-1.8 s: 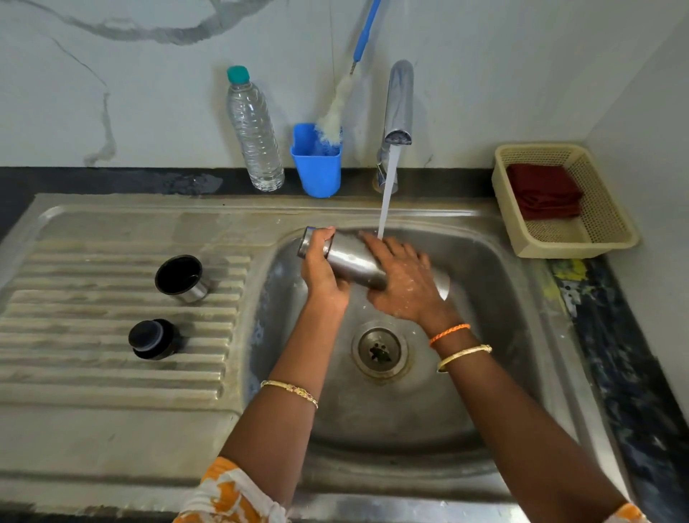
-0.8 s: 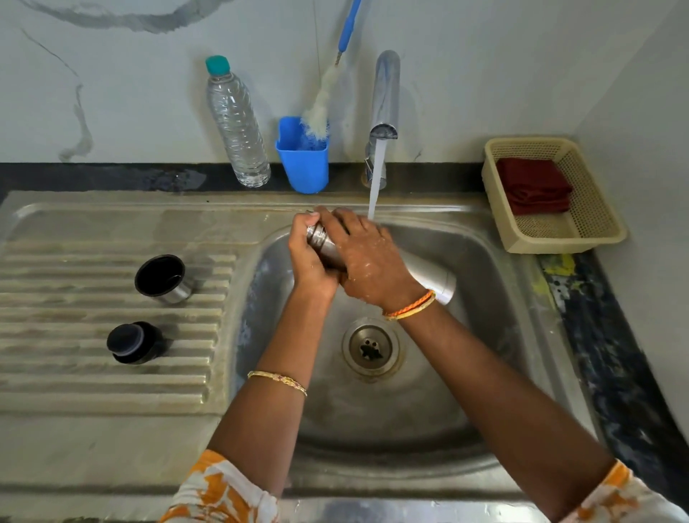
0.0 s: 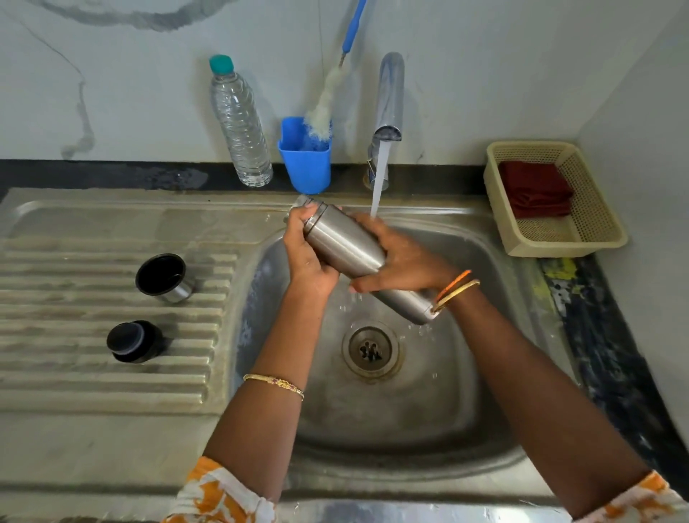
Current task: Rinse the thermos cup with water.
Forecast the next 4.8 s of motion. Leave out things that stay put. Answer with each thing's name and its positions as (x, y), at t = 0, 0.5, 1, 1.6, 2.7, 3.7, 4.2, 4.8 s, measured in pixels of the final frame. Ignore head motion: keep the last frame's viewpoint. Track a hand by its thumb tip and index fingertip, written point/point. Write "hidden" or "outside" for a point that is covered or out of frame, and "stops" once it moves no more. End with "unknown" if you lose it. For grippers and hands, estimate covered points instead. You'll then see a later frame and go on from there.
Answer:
stainless steel thermos: (364, 259) (362, 261) (370, 271) (380, 253) (379, 265) (368, 273) (372, 305) (379, 314)
left hand: (319, 202)/(333, 205) (321, 229)/(327, 252) (364, 272)/(359, 262) (405, 265)/(377, 233) (398, 297)/(373, 245) (342, 272)/(374, 287) (366, 172)/(366, 163) (375, 179)/(370, 167)
right hand: (349, 286)/(345, 215) (375, 286)/(365, 230) (342, 244)/(344, 213) (368, 216)/(370, 200) (381, 197)/(383, 204) (353, 270)/(376, 243) (347, 252)/(353, 234) (368, 241)/(374, 248)

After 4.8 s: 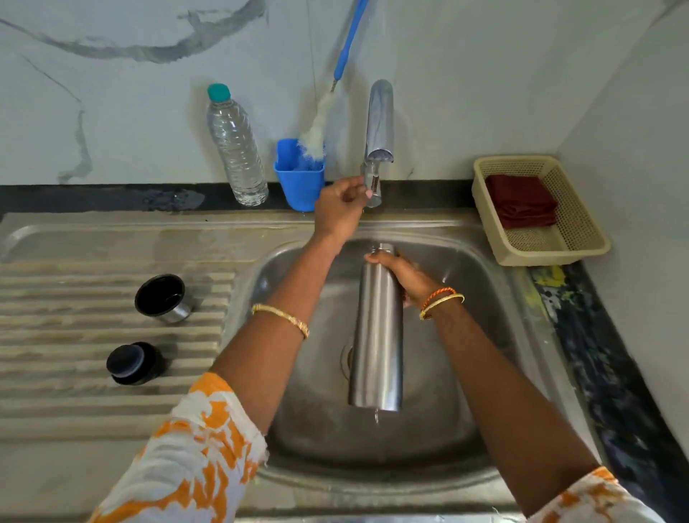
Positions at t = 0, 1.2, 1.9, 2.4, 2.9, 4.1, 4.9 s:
stainless steel thermos: (378, 329) (407, 293) (384, 310) (349, 317) (132, 274) (20, 265) (22, 274)
left hand: (369, 197)/(363, 186) (448, 350)/(407, 258) (338, 295)/(350, 315) (313, 316)/(320, 318) (86, 347)/(101, 300) (51, 326)/(45, 296) (38, 345)/(35, 354)
right hand: (364, 257)/(370, 264) (414, 275)/(391, 279) (409, 310)/(395, 312) (366, 303)/(375, 307) (97, 220)/(186, 216) outside/(5, 225) outside/(29, 320)

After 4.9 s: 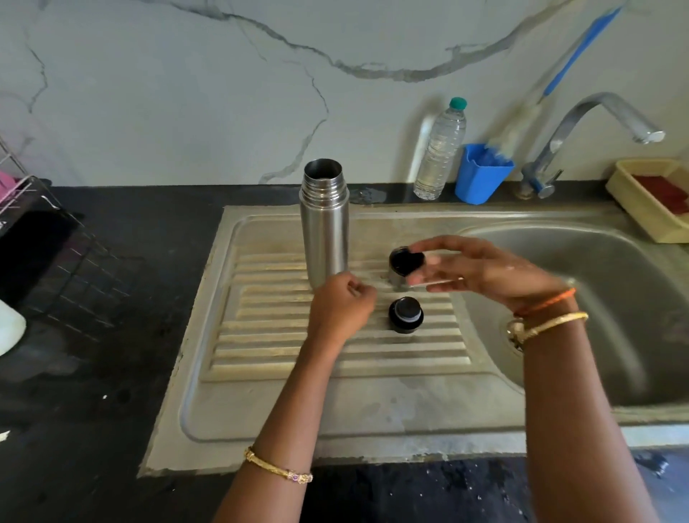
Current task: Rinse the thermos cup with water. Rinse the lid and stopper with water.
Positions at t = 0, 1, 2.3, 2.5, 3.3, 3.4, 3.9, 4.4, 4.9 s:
steel cup lid with black interior: (406, 266) (527, 256) (550, 201) (550, 218) (548, 235) (545, 240) (543, 246) (542, 247) (545, 252)
left hand: (368, 286)/(364, 294) (534, 241)/(533, 250) (556, 194)/(575, 193) (554, 210)/(569, 211) (558, 221)/(564, 226) (554, 226)/(569, 226) (553, 242)/(569, 238) (558, 237)/(574, 240) (559, 238)/(580, 237)
right hand: (419, 264)/(406, 255) (580, 210)/(578, 219) (564, 256)/(562, 202) (569, 214)/(547, 205) (553, 205)/(545, 202) (570, 247)/(557, 218) (554, 266)/(542, 247) (560, 268)/(540, 245) (566, 271)/(548, 249)

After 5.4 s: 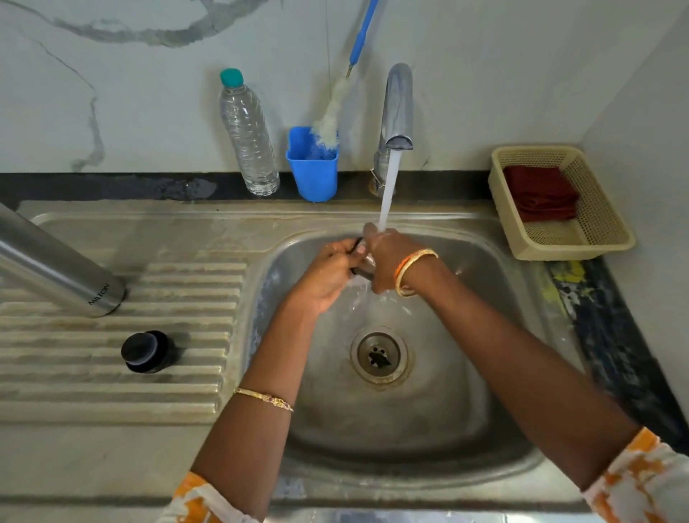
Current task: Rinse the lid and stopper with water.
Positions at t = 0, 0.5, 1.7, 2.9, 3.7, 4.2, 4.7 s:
steel cup lid with black interior: (365, 261) (362, 240) (379, 261) (375, 241) (360, 258) (387, 256) (373, 287)
left hand: (365, 252)/(380, 249) (363, 253)/(376, 248) (365, 233)/(371, 232) (366, 228)/(385, 247) (357, 233)/(376, 257) (365, 247)/(382, 263) (361, 252)/(364, 254)
right hand: (376, 284)/(366, 243) (365, 227)/(360, 226) (370, 237)/(375, 248) (384, 263)/(373, 246) (366, 289)/(356, 276) (393, 230)/(380, 238) (353, 264)/(353, 271)

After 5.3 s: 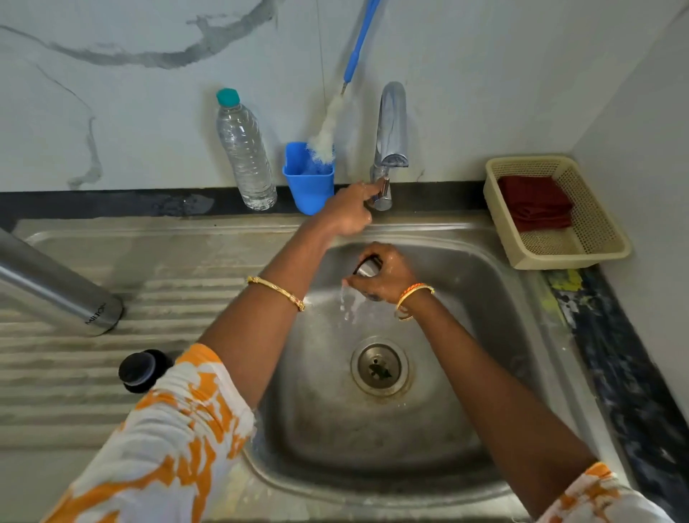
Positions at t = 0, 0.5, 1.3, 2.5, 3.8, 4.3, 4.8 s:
steel cup lid with black interior: (370, 272) (412, 344) (207, 289) (160, 305) stops
black thermos stopper: (143, 370) (143, 370) (153, 367) (142, 363) (375, 275) (378, 270) (372, 256)
left hand: (358, 219)/(379, 178) (349, 319)/(358, 318) (156, 362)/(148, 337) (143, 379)/(122, 340) (377, 257)/(374, 264) (373, 251)/(383, 255) (365, 264)/(363, 249)
right hand: (345, 280)/(360, 264) (380, 346)/(397, 335) (188, 302)/(216, 263) (186, 348)/(173, 312) (381, 183)/(377, 195) (385, 265)/(374, 245) (364, 285)/(357, 272)

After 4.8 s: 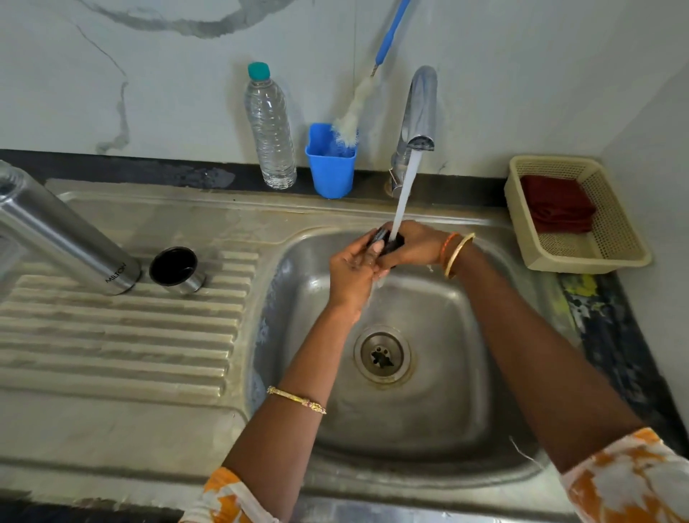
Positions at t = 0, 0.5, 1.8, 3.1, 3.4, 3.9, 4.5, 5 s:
black thermos stopper: (386, 242) (398, 249) (385, 249) (387, 254) (385, 276) (382, 258) (371, 272) (389, 254)
left hand: (379, 249)/(378, 234) (387, 250)/(387, 241) (402, 254)/(393, 226) (395, 269)/(381, 240) (390, 293)/(377, 264) (369, 267)/(370, 253) (388, 183)/(388, 181) (391, 205)/(400, 184)
right hand: (376, 269)/(370, 256) (384, 279)/(380, 264) (379, 269)/(383, 234) (399, 242)/(389, 242) (377, 255)/(369, 272) (372, 255)/(377, 238) (356, 269)/(362, 264) (369, 258)/(384, 241)

